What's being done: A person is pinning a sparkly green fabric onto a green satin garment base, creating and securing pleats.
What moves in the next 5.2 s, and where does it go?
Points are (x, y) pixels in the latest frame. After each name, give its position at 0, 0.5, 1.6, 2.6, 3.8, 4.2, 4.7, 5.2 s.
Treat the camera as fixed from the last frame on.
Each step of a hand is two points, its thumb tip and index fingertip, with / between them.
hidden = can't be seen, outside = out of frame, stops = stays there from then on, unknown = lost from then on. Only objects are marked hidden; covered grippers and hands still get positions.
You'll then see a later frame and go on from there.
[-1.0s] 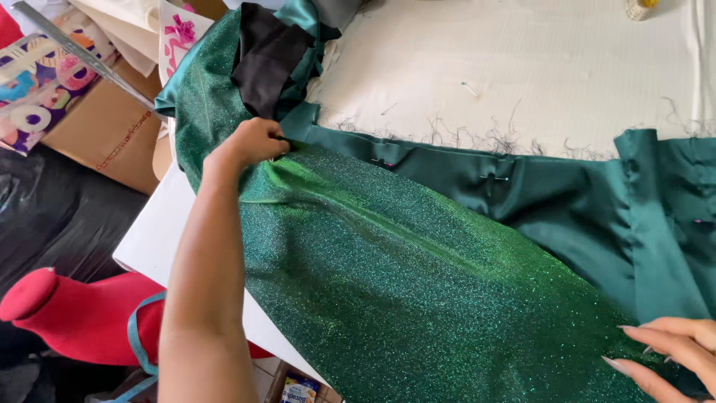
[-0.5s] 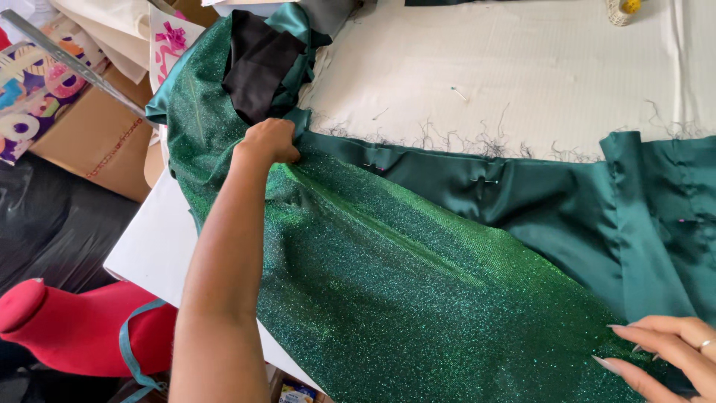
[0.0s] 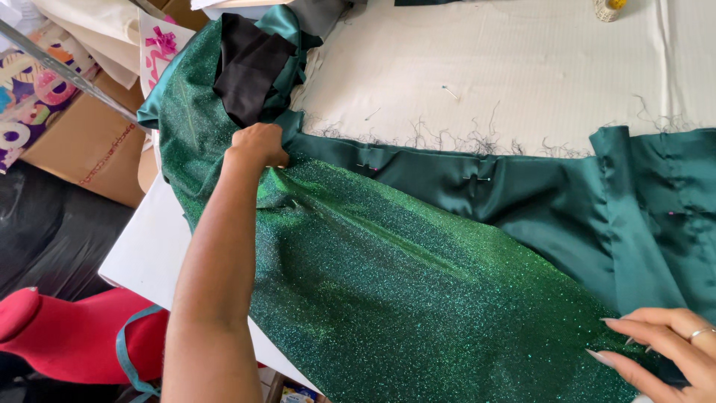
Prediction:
sparkly green fabric: (369, 264) (359, 261) (374, 250) (381, 296) (403, 289) (393, 277) (393, 275) (429, 311)
left hand: (281, 163)/(275, 146) (273, 155)/(280, 137) (525, 340)/(547, 264) (520, 264)/(512, 258) (609, 385)/(599, 372) (609, 362)/(595, 354) (597, 357)/(613, 321) (605, 319)/(598, 316)
right hand: (605, 360)/(607, 322) (601, 353)/(610, 322) (610, 365)/(625, 304) (615, 372)/(625, 318) outside outside/(675, 394) (650, 385)/(658, 388) (656, 374)/(644, 393)

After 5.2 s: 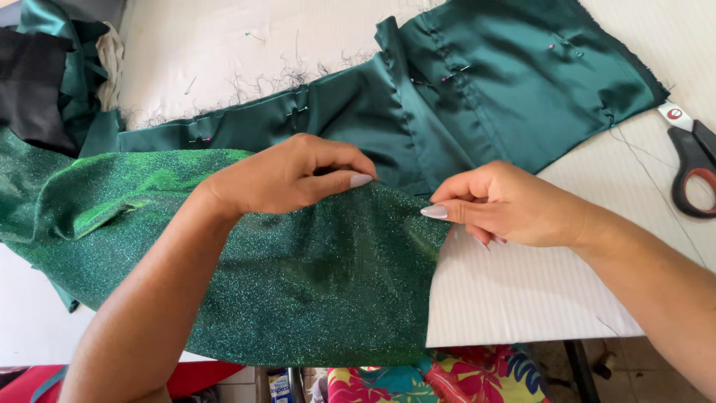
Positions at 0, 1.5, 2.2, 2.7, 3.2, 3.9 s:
sparkly green fabric: (229, 241) (191, 234) (201, 238) (198, 241) (226, 235) (237, 233)
left hand: (364, 184)/(374, 186) (435, 300)/(427, 221) (441, 334)/(437, 230) (444, 340)/(428, 233) (442, 328)/(428, 236) (425, 271)/(421, 257)
right hand: (431, 211)/(435, 229) (439, 218)/(455, 218) (445, 213)/(452, 221) (449, 202)/(454, 219) (457, 213)/(454, 217) (462, 207)/(462, 212)

